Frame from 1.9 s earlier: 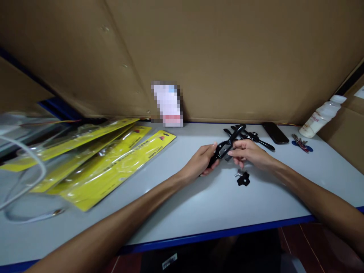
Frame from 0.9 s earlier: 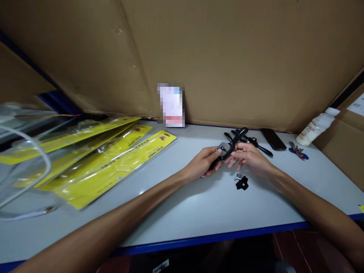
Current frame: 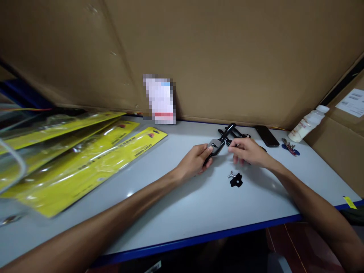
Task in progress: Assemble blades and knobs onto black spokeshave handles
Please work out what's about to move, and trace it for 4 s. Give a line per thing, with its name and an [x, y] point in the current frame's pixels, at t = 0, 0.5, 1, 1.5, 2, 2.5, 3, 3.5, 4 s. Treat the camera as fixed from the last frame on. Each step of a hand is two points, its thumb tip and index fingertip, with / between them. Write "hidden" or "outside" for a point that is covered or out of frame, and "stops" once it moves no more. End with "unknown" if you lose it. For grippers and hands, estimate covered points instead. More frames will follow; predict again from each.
black spokeshave: [217, 146] [216, 147] [217, 147] [223, 150] [222, 152] [223, 153] [220, 150] [221, 151] [224, 161]
black cap plate: [236, 180] [236, 180] [238, 179] [223, 152] [221, 152] [220, 152] [217, 148] [218, 148] [224, 159]
small silver thumb screw: [231, 175] [231, 175] [231, 175] [231, 175] [231, 175] [231, 175] [231, 174] [234, 173] [231, 153]
left hand: [214, 148]/[211, 158] [213, 148]/[210, 156] [213, 149]/[210, 157] [219, 153]/[218, 163] [219, 151]/[215, 166] [222, 155]/[215, 166] [216, 152]/[213, 160] [218, 153]/[213, 161] [222, 162]/[217, 169]
right hand: [228, 152]/[232, 156] [241, 179]/[242, 174] [240, 182]/[249, 177] [224, 152]/[232, 157] [223, 151]/[234, 161] [222, 152]/[240, 161] [234, 177]/[234, 170] [236, 179]/[238, 181] [230, 154]/[231, 152]

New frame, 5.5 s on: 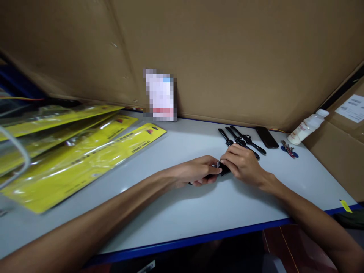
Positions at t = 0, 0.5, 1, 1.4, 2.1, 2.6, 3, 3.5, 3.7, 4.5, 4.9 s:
left hand: [224, 172]/[214, 177] [223, 170]/[225, 172] [221, 168]/[226, 171] [222, 168]/[226, 170] [225, 169]/[230, 168] [223, 171]/[228, 171] [223, 171]/[229, 164] [222, 168]/[227, 166] [223, 168]/[228, 167] [223, 169]/[224, 172] [224, 171]/[226, 173]
right hand: [222, 159]/[222, 165] [222, 161]/[222, 165] [223, 160]/[225, 165] [223, 158]/[226, 163] [224, 164]/[223, 165] [220, 162]/[231, 174] [226, 153]/[230, 164] [225, 158]/[237, 170] [225, 154]/[236, 168] [226, 154]/[236, 168] [224, 158]/[238, 171]

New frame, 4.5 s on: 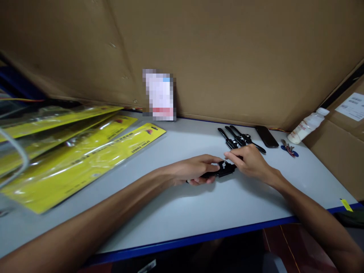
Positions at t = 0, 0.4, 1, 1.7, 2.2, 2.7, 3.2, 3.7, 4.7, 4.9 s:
black spokeshave: [224, 168] [224, 169] [222, 171] [222, 171] [224, 170] [223, 171] [224, 171] [224, 174] [223, 167] [207, 142]
small silver thumb screw: [224, 164] [224, 163] hidden hidden [223, 165] [223, 165] [224, 166] [224, 170] [221, 162] [205, 137]
left hand: [223, 169]/[224, 172] [224, 170]/[226, 172] [223, 171]/[226, 173] [222, 171]/[227, 172] [222, 171]/[226, 172] [224, 173]/[225, 174] [223, 172]/[225, 173] [225, 174]/[224, 178] [221, 166]/[221, 172] [208, 148]/[205, 148]
right hand: [226, 153]/[236, 167] [224, 158]/[238, 170] [221, 162]/[235, 174] [222, 161]/[235, 173] [225, 159]/[230, 170] [224, 165]/[229, 171] [226, 164]/[224, 165] [225, 174]/[220, 168] [233, 148]/[233, 149] [253, 132]/[254, 136]

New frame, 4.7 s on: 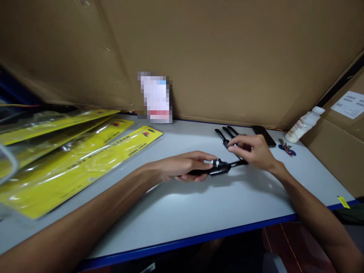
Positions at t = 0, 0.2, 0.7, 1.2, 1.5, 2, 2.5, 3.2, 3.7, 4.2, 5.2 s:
black spokeshave: [219, 168] [203, 143] [195, 138] [202, 134] stops
black spokeshave: [236, 133] [236, 133] [245, 139] [241, 138] [224, 161] [221, 160] [220, 157] [219, 159] [219, 157] stops
small silver thumb screw: [217, 162] [201, 139] hidden hidden hidden hidden hidden hidden hidden hidden hidden
left hand: [217, 167]/[218, 172] [204, 149]/[202, 150] [193, 148]/[190, 126] [187, 123]/[184, 112] [214, 141]/[213, 156] [222, 161]/[212, 172] [222, 157]/[212, 170] [221, 158]/[212, 170] [216, 157]/[212, 168] stops
right hand: [229, 148]/[230, 149] [250, 132]/[250, 136] [250, 147]/[253, 148] [241, 141]/[252, 148] [232, 160]/[242, 164] [232, 156]/[240, 158] [222, 154]/[228, 156] [224, 157]/[226, 161] [229, 153]/[220, 158] [230, 153]/[217, 154] [231, 153]/[218, 157]

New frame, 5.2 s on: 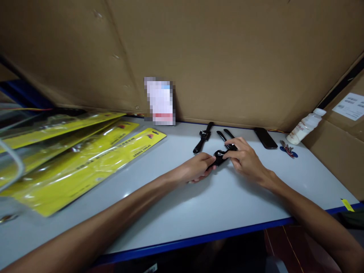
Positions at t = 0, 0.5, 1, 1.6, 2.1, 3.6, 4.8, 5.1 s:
black spokeshave: [220, 157] [219, 158] [219, 158] [219, 157] [214, 140] [190, 136] stops
black spokeshave: [231, 136] [231, 136] [231, 136] [231, 136] [231, 136] [225, 157] [210, 142] [212, 143]
black cap plate: hidden hidden hidden [220, 155] [232, 176] [235, 175] [235, 175] [225, 161]
small silver thumb screw: [220, 155] [221, 155] [223, 156] [231, 158] hidden [231, 165] [231, 165] hidden
left hand: [216, 158]/[213, 169] [217, 159]/[214, 169] [219, 160]/[215, 170] [217, 158]/[215, 167] [210, 144]/[207, 156] [221, 154]/[213, 169] [208, 145]/[206, 155] [209, 146]/[208, 157]
right hand: [232, 155]/[220, 158] [225, 155]/[222, 155] [225, 157]/[220, 158] [227, 157]/[224, 160] [227, 166]/[222, 167] [234, 155]/[238, 158] [232, 176]/[218, 159] [223, 166]/[218, 157]

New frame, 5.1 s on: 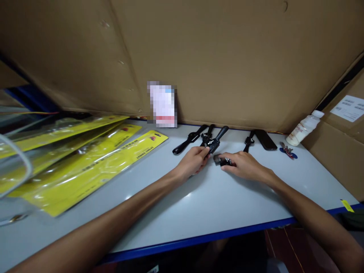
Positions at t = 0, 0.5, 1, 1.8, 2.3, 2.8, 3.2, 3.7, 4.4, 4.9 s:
black spokeshave: [213, 145] [223, 153] [223, 157] [218, 155] [219, 155] [219, 155] [218, 155] [218, 155] [219, 155] [221, 158]
small silver thumb screw: hidden hidden hidden [220, 153] [218, 152] [220, 153] [219, 153] [219, 154] [219, 154] [224, 169]
left hand: [211, 148]/[209, 158] [218, 160]/[216, 162] [218, 159]/[216, 168] [214, 156]/[210, 167] [216, 158]/[211, 169] [216, 158]/[211, 168] [215, 158]/[211, 169] [215, 157]/[211, 168] [215, 158]/[211, 169] [216, 160]/[212, 171]
right hand: [224, 167]/[219, 159] [220, 153]/[225, 164] [226, 158]/[222, 158] [229, 156]/[219, 156] [228, 157]/[215, 154] [230, 158]/[219, 158] [229, 157]/[216, 155] [229, 158]/[217, 158] [229, 158]/[217, 158] [224, 160]/[224, 163]

